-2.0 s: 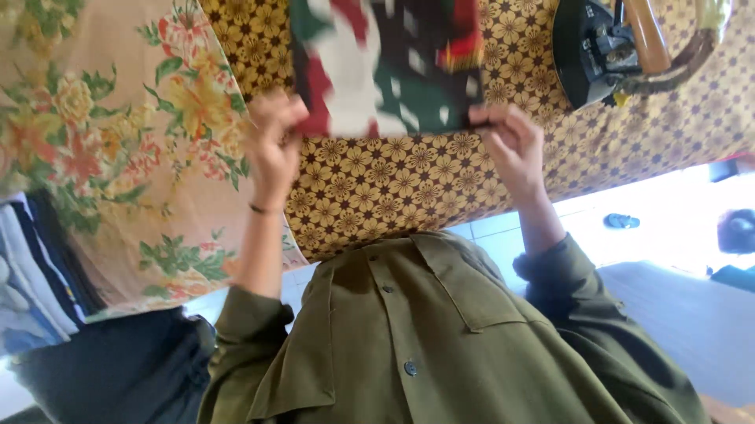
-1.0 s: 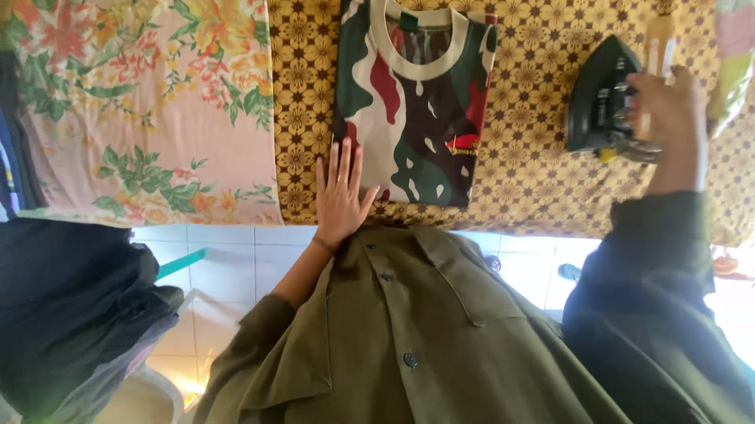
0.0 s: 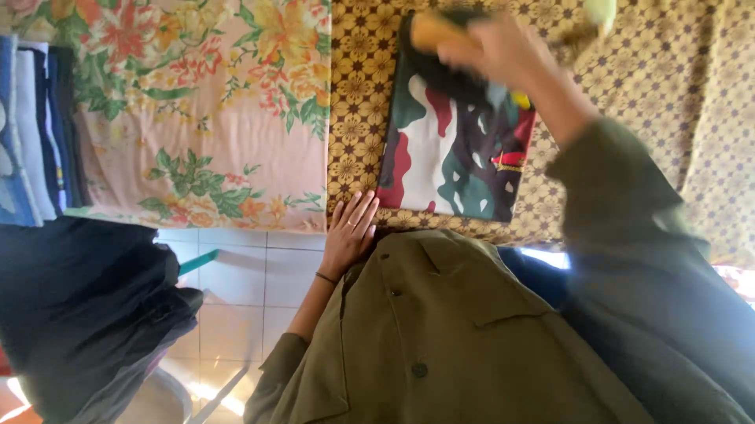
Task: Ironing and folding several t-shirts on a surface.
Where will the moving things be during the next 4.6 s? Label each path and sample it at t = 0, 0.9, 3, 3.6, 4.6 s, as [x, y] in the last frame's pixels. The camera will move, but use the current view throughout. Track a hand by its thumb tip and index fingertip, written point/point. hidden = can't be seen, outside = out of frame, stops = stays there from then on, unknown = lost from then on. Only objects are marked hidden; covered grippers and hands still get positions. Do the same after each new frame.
camouflage t-shirt: [458, 124] [458, 124] outside [34, 228] outside
iron with wooden handle: [460, 57] [579, 33] hidden hidden hidden
black V-neck t-shirt: [83, 306] [83, 306] [83, 306] [83, 306] outside
left hand: [372, 225]/[375, 198] [430, 145]/[409, 108] outside [69, 320]/[51, 319] outside/[7, 359]
right hand: [451, 53]/[469, 54] [606, 10]/[599, 29] outside [3, 187]/outside [171, 144]/[156, 128]

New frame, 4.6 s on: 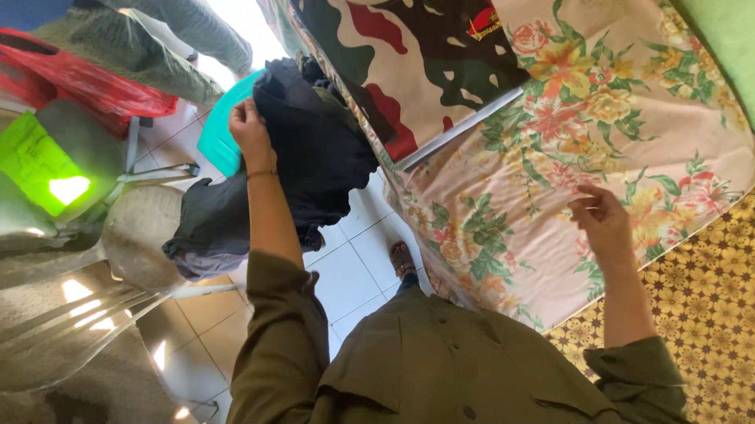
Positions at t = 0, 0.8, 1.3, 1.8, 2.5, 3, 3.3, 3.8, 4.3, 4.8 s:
black V-neck t-shirt: [295, 153] [357, 254] outside outside outside outside outside [701, 408] [667, 363] [644, 345]
left hand: [251, 100]/[256, 107] [341, 250]/[341, 246] [252, 148]/[221, 111] [299, 172]/[285, 141] [472, 348]/[458, 303] outside outside [709, 277]/[710, 259] outside outside/[720, 410]
right hand: [571, 206]/[576, 189] [471, 290]/[452, 253] outside unknown

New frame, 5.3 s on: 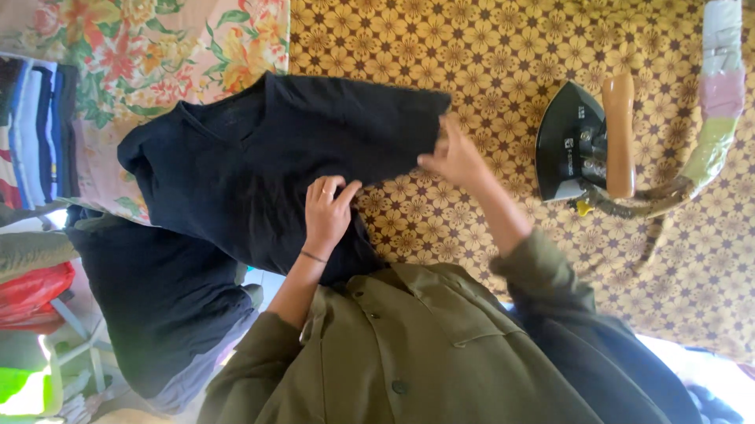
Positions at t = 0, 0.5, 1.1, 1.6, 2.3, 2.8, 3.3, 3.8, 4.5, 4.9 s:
iron with wooden handle: [585, 141] [585, 141] [585, 141] [585, 141] [585, 141] [585, 141] [569, 127] [400, 168] [375, 116] [420, 136]
left hand: [344, 192]/[355, 180] [392, 134]/[384, 132] [395, 142]/[393, 113] [405, 176]/[385, 137] [381, 143]/[378, 125] [420, 169]/[413, 130] [451, 189]/[442, 149] [301, 103]/[282, 88] [296, 90]/[293, 82] [291, 80]/[288, 75]
right hand: [418, 160]/[445, 118] [460, 143]/[478, 138] [400, 178]/[427, 124] [416, 123]/[431, 108] [390, 169]/[412, 123] [471, 156]/[525, 95] [580, 104]/[592, 109] [411, 143]/[414, 163] [382, 83]/[390, 115] [441, 105]/[442, 134]

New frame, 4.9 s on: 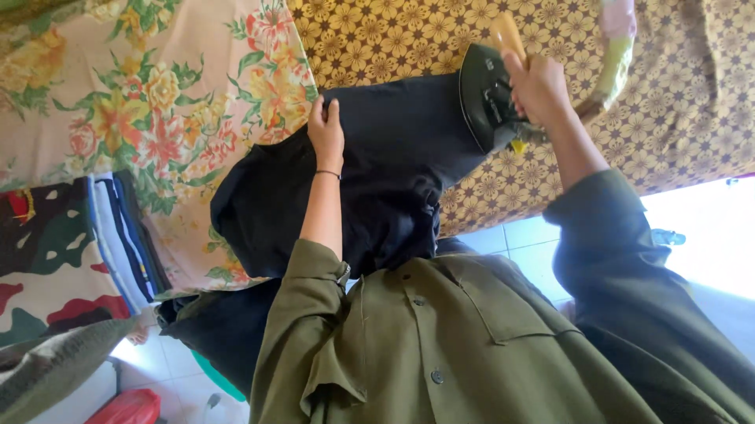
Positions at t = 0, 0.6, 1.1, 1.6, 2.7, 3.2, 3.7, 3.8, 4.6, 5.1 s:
iron with wooden handle: [498, 97] [406, 127] [414, 134] [455, 112] [592, 59] [688, 53] stops
black V-neck t-shirt: [354, 183] [350, 190] [358, 193] [359, 189] [374, 185] [354, 147] [396, 32] [333, 110] [333, 111] [316, 61]
left hand: [337, 100]/[329, 98] [334, 116]/[323, 92] [271, 162]/[247, 152] [274, 164]/[248, 158] [294, 217]/[281, 230] [106, 84]/[143, 56] [98, 241]/[115, 246] [152, 235]/[172, 245] [378, 204]/[358, 204] [276, 122]/[276, 124]
right hand: [505, 56]/[512, 85] [384, 113]/[406, 117] [388, 122]/[424, 138] [455, 85]/[471, 107] [583, 7]/[593, 42] [593, 15]/outside [571, 17]/outside [576, 12]/outside [492, 139]/[505, 128] outside

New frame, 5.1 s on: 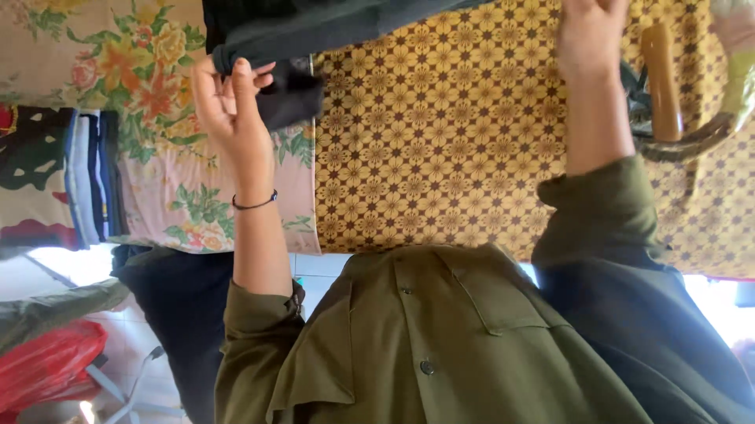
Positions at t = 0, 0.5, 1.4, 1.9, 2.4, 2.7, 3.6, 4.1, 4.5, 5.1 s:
black V-neck t-shirt: [307, 29] [315, 100] [315, 100] [318, 95] [319, 92] [324, 66] [334, 56] [346, 73] stops
left hand: [248, 68]/[250, 72] [301, 191]/[288, 170] [438, 188]/[432, 149] [438, 188]/[438, 155] [455, 207]/[456, 201] [442, 144]/[439, 138] [427, 90]/[423, 92] [427, 82]/[437, 69] [443, 137]/[451, 99] [454, 180]/[445, 140]
right hand: outside [458, 186]/[458, 183] [442, 139]/[441, 128] [449, 126]/[441, 111] [460, 123]/[453, 119] [455, 150]/[475, 119] [453, 156]/[475, 124] [453, 159]/[477, 126] [448, 164]/[481, 126] [539, 154]/[544, 105]

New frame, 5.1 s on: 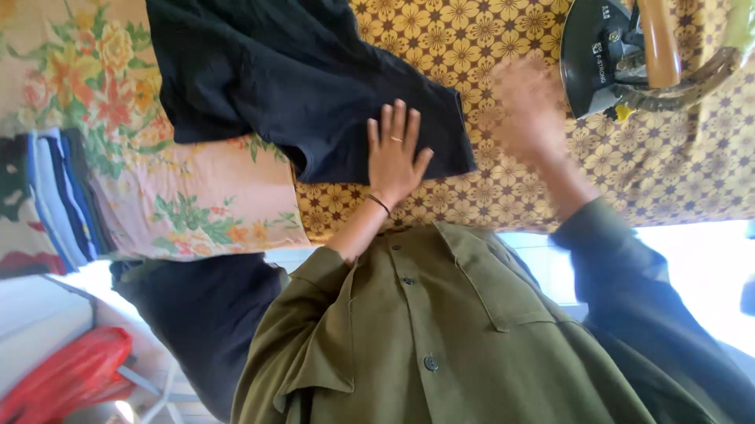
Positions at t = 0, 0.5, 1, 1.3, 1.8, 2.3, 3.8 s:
iron with wooden handle: [613, 49] [537, 73] [312, 209] [263, 207] [322, 132] [294, 205] [574, 110]
black V-neck t-shirt: [301, 82] [301, 82] [215, 166] [194, 154] [172, 149] [163, 134] [216, 151]
left hand: [431, 151]/[416, 111] [367, 216]/[370, 209] [255, 203]/[248, 195] [246, 201]/[236, 195] [238, 204]/[228, 200] [231, 203]/[222, 198] [279, 195]/[282, 201]
right hand: [513, 113]/[512, 61] [556, 32]/[571, 28] [332, 184]/[357, 169] [286, 186]/[318, 169] [352, 87]/[386, 83] [332, 187]/[361, 178] [611, 57]/[638, 26]

